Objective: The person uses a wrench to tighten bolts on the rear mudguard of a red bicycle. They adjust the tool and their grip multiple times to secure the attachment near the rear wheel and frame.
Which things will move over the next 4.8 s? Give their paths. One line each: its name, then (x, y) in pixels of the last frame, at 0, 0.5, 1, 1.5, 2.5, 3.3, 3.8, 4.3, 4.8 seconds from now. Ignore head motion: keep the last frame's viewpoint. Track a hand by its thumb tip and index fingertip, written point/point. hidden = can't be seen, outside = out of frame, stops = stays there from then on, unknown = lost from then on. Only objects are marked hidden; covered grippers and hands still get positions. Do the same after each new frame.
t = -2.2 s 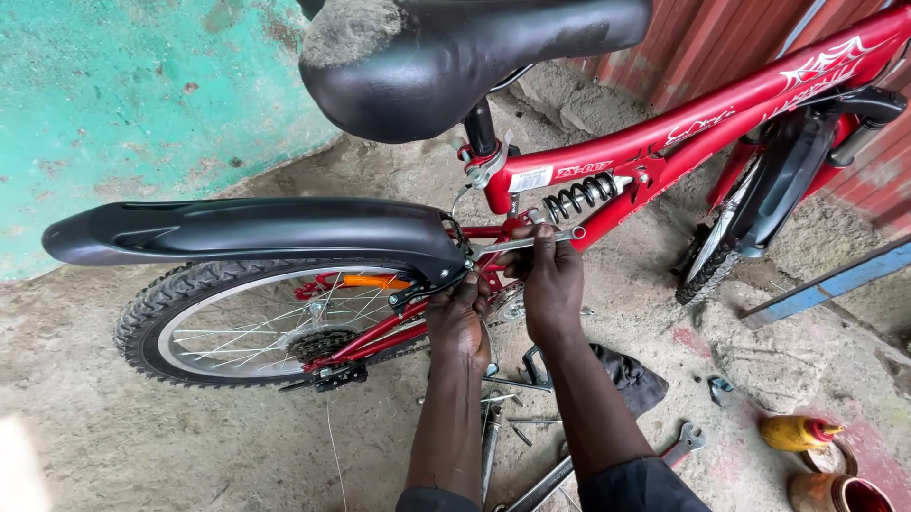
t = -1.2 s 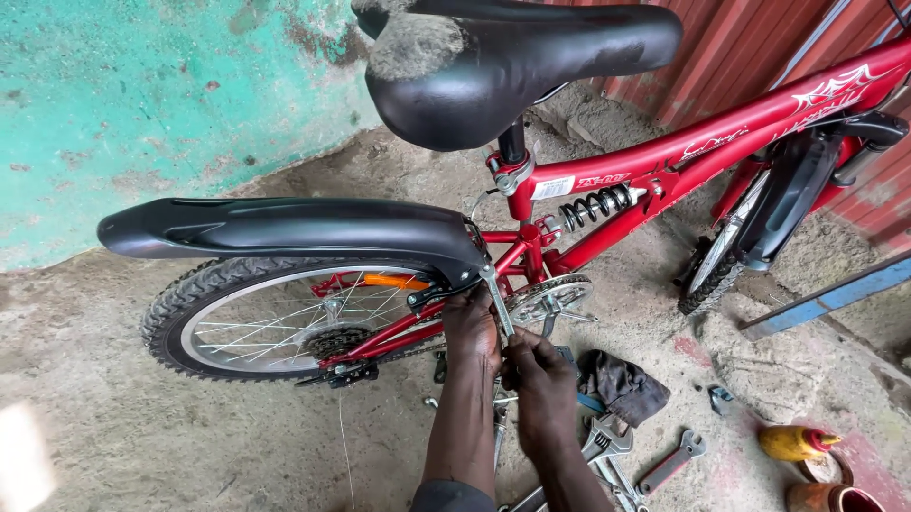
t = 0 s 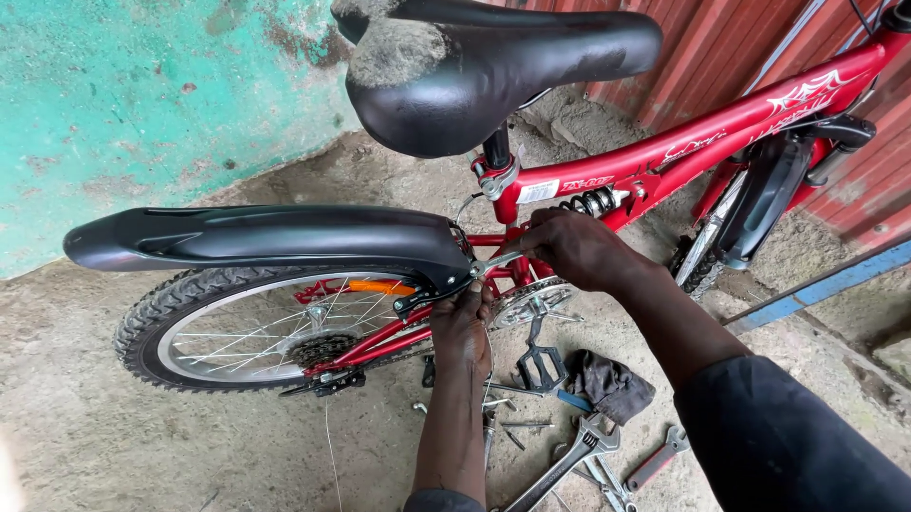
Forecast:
small silver combination wrench: (501, 260) (493, 306) (501, 263) (496, 262) (505, 268) (528, 311) (497, 265) (507, 318) (496, 265)
right hand: (525, 250)/(515, 254) (505, 318)/(505, 310) (522, 256)/(517, 255) (516, 248)/(508, 252) (523, 267)/(521, 263) (523, 290)/(517, 297) (517, 256)/(516, 256) (503, 284)/(504, 299) (515, 255)/(511, 255)

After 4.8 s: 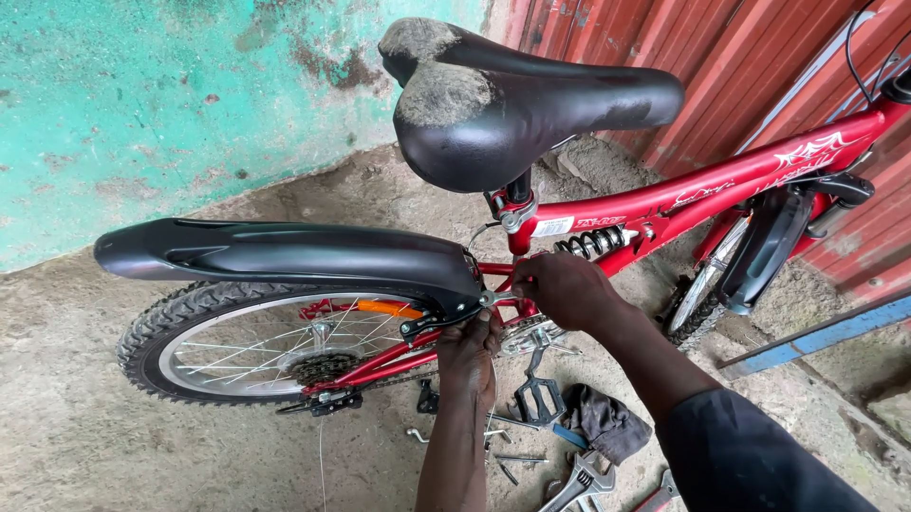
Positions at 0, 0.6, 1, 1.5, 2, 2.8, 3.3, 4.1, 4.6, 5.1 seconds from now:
small silver combination wrench: (503, 296) (520, 320) (507, 298) (509, 324) (529, 335) (498, 301) (506, 306) (496, 313) (502, 298) (496, 309)
right hand: (522, 287)/(518, 287) (527, 319)/(526, 331) (529, 288)/(524, 291) (515, 313)/(509, 321) (525, 324)/(523, 329) (514, 298)/(517, 307) (528, 309)/(522, 304) (504, 334)/(514, 343) (522, 293)/(528, 305) (512, 327)/(510, 331)

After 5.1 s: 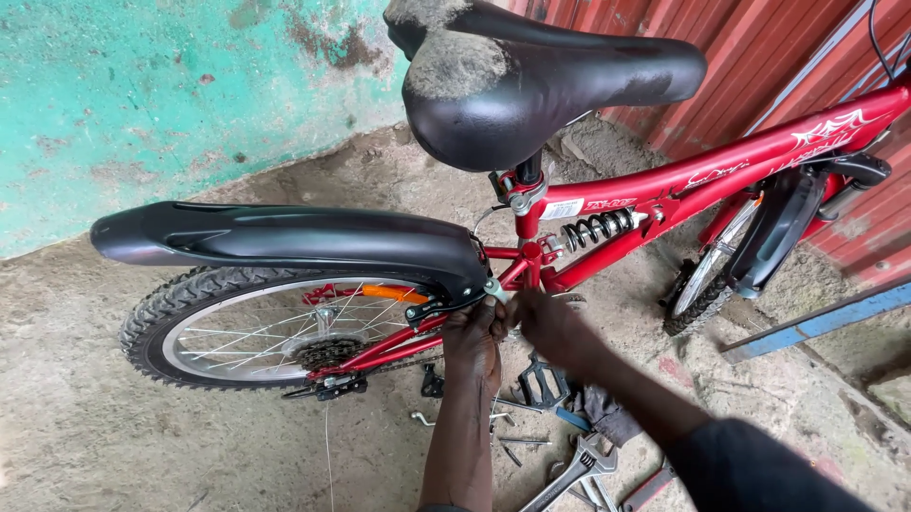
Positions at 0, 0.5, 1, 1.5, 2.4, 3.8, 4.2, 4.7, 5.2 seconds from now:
small silver combination wrench: (501, 296) (520, 290) (512, 333) (510, 287) (508, 285) (501, 297) (506, 287) stops
right hand: (517, 314)/(515, 318) (540, 298)/(534, 299) (511, 306)/(514, 326) (530, 287)/(525, 294) (533, 285)/(521, 287) (507, 312)/(502, 330) (517, 291)/(534, 305) (513, 282)/(523, 290) (509, 292)/(513, 299)

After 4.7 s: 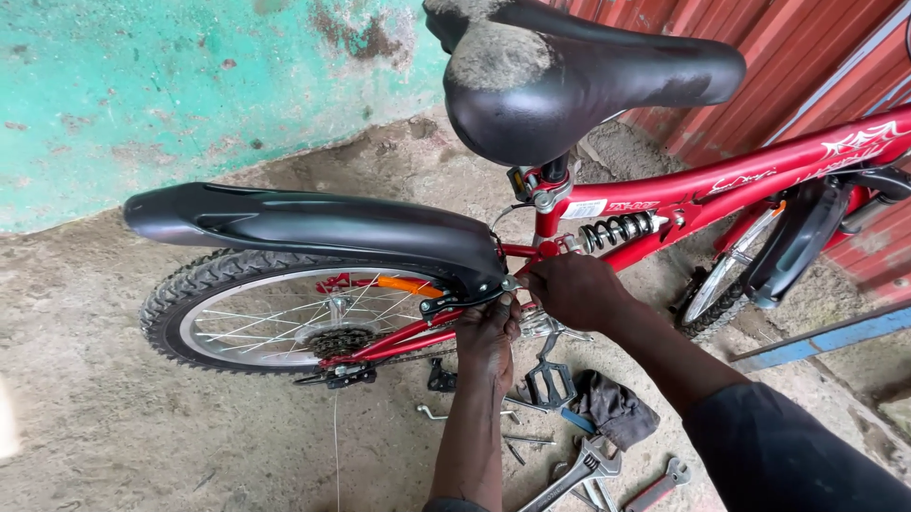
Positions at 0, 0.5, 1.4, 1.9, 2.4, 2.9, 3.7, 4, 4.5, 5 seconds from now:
small silver combination wrench: (517, 284) (519, 288) (557, 291) (505, 332) (502, 325) (539, 282) (543, 222) (533, 228) (543, 222) (524, 323)
red bicycle with black mudguards: (547, 223) (547, 223) (547, 223) (547, 223) (547, 223) (550, 226) (537, 216) (534, 201) (534, 205) (543, 220)
left hand: (506, 294)/(515, 288) (496, 291)/(509, 297) (459, 312)/(423, 315) (466, 306)/(434, 301) (478, 310)/(442, 299) (250, 324)/(290, 336) (205, 241)/(231, 262) (383, 296)/(386, 320) (426, 336)/(416, 306) (496, 291)/(471, 295)
right hand: (532, 282)/(541, 290) (527, 291)/(530, 299) (529, 304)/(529, 307) (510, 280)/(500, 296) (513, 277)/(490, 289) (546, 274)/(525, 295) (545, 229)/(525, 246) (549, 225)/(518, 237) (546, 236)/(515, 248) (539, 321)/(523, 320)

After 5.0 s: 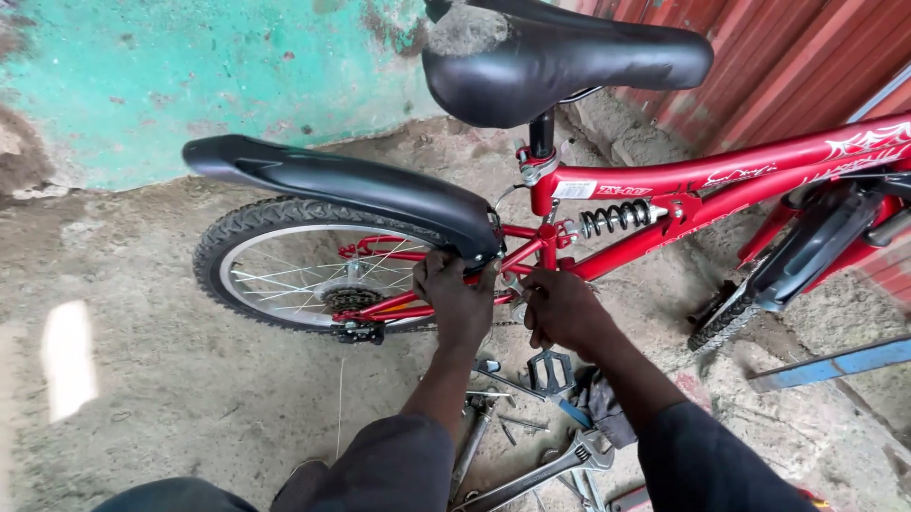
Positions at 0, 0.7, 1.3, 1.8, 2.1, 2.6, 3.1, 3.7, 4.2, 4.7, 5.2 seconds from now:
small silver combination wrench: (520, 296) (514, 257) (515, 262) (513, 270) (515, 265) (515, 256) (514, 263) (507, 265) (516, 268) (502, 258) (504, 265)
right hand: (533, 294)/(519, 294) (529, 259)/(524, 257) (531, 265)/(521, 281) (514, 277)/(506, 281) (526, 272)/(516, 283) (528, 257)/(519, 266) (518, 260)/(512, 279) (519, 272)/(497, 283) (521, 273)/(514, 273) (511, 266)/(494, 272) (515, 277)/(487, 291)

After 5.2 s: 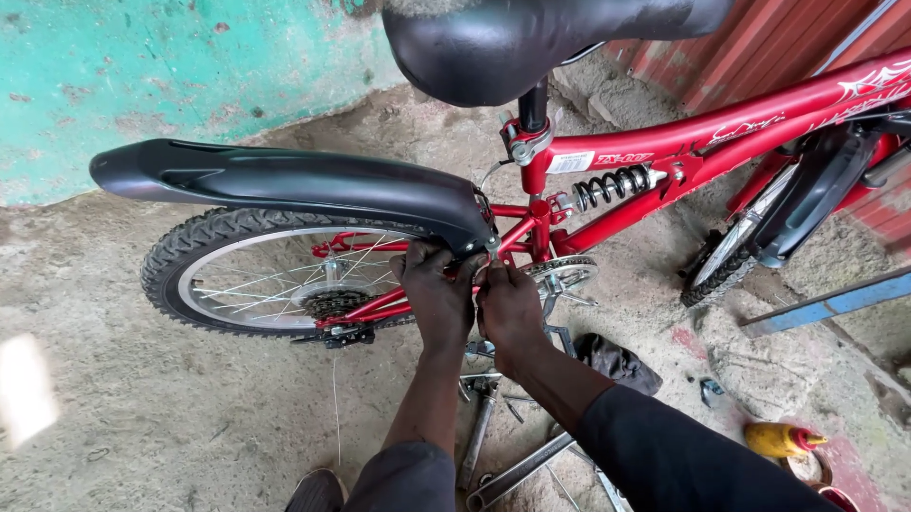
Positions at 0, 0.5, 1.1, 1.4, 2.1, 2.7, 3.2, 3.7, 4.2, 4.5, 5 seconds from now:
small silver combination wrench: (494, 253) (499, 256) (515, 271) (520, 264) (496, 252) (532, 338) (550, 323) (557, 253) (492, 278) (494, 260) (496, 288)
left hand: (486, 253)/(470, 255) (491, 258)/(474, 259) (486, 250)/(470, 247) (486, 248)/(470, 251) (491, 250)/(471, 251) (460, 287)/(470, 289) (489, 304)/(501, 304) (507, 293)/(511, 303) (481, 309)/(471, 270) (482, 303)/(462, 277) (477, 295)/(477, 289)
right hand: (506, 265)/(478, 283) (506, 267)/(482, 288) (517, 260)/(507, 290) (516, 254)/(516, 287) (503, 255)/(488, 279) (527, 302)/(508, 303) (561, 300)/(563, 307) (529, 266)/(528, 250) (491, 288)/(485, 282) (487, 279)/(484, 271) (500, 309)/(500, 298)

